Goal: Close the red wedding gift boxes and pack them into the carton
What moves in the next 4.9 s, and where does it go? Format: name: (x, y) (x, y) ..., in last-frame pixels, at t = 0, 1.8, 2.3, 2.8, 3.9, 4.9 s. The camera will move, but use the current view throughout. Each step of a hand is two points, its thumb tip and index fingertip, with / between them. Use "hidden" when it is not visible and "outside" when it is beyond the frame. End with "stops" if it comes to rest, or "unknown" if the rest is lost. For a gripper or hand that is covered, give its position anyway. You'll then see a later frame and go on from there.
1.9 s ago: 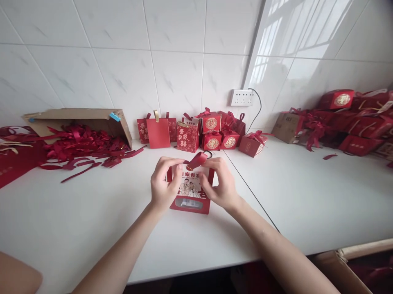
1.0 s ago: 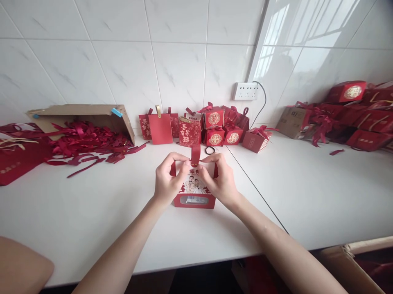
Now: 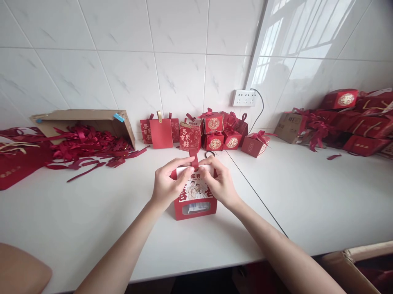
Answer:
red gift box with clear window: (195, 194) (207, 172) (214, 165) (212, 165) outside hidden
left hand: (193, 167)/(195, 161) (194, 170)/(193, 160) (210, 191)/(191, 150) (207, 184)/(194, 160) (208, 184)/(202, 188) (214, 200)/(209, 204)
right hand: (201, 167)/(198, 171) (219, 157)/(217, 162) (237, 143)/(222, 147) (230, 147)/(221, 151) unknown

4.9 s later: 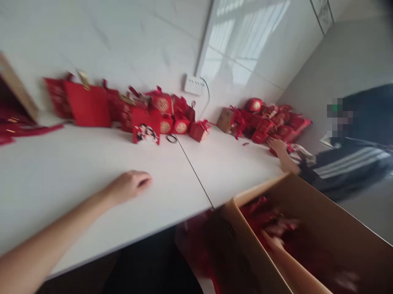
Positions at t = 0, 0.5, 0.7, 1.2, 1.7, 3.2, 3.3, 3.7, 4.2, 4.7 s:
red gift box with bride and groom picture: (146, 127) (146, 127) (146, 127) (134, 153) (126, 176) (127, 179) stops
left hand: (152, 181)/(148, 186) (145, 179)/(143, 189) (138, 173)/(137, 182) (113, 153)/(111, 139) (116, 149)/(117, 152) (119, 154)/(133, 143) stops

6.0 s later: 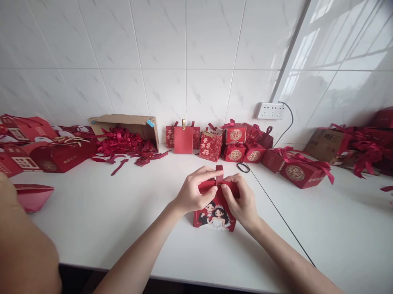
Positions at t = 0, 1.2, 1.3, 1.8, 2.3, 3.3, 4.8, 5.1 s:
left hand: (215, 186)/(227, 174) (218, 188)/(226, 174) (219, 187)/(226, 174) (218, 186)/(226, 174) (217, 186)/(225, 174) (215, 184)/(225, 174) (217, 188)/(217, 183) (217, 185)/(216, 184)

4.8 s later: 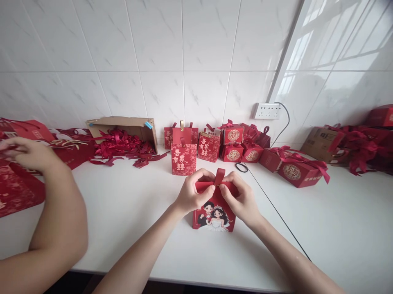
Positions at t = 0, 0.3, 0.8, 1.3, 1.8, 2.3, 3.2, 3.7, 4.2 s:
red gift box with bride and groom picture: (214, 207) (214, 207) (234, 177) (233, 182) (235, 185) (231, 182) (236, 177) (227, 189) (228, 187)
left hand: (216, 188)/(215, 183) (215, 186)/(215, 184) (219, 186)/(209, 162) (223, 203)/(218, 170) (230, 206)/(221, 177) (220, 199)/(211, 170) (219, 195)/(215, 176) unknown
right hand: (221, 184)/(221, 188) (222, 184)/(221, 188) (257, 162)/(257, 166) (254, 164)/(254, 166) (257, 165)/(260, 169) (242, 169)/(242, 164) (250, 162)/(241, 169) (242, 176)/(236, 177) (242, 170)/(236, 176)

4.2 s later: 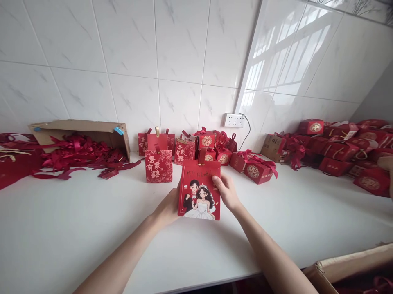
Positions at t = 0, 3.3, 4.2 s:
red floral gift box with gold characters: (159, 166) (159, 166) (199, 189)
left hand: (199, 200)/(203, 188) (191, 202)/(193, 207) (181, 184)/(179, 175)
right hand: (212, 174)/(208, 179) (235, 180)/(240, 184) (201, 162)/(203, 171)

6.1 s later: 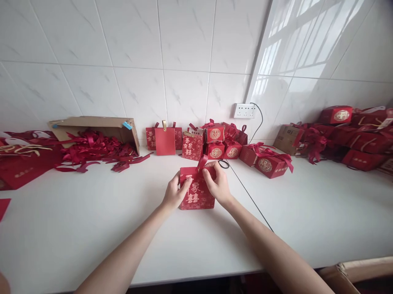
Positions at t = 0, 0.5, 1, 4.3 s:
red floral gift box with gold characters: (197, 189) (190, 197) (190, 199) (190, 201)
left hand: (192, 178)/(192, 176) (191, 173)/(182, 177) (187, 175)/(191, 167) (193, 177)/(191, 171)
right hand: (205, 170)/(205, 171) (192, 180)/(200, 180) (195, 178)/(195, 180) outside

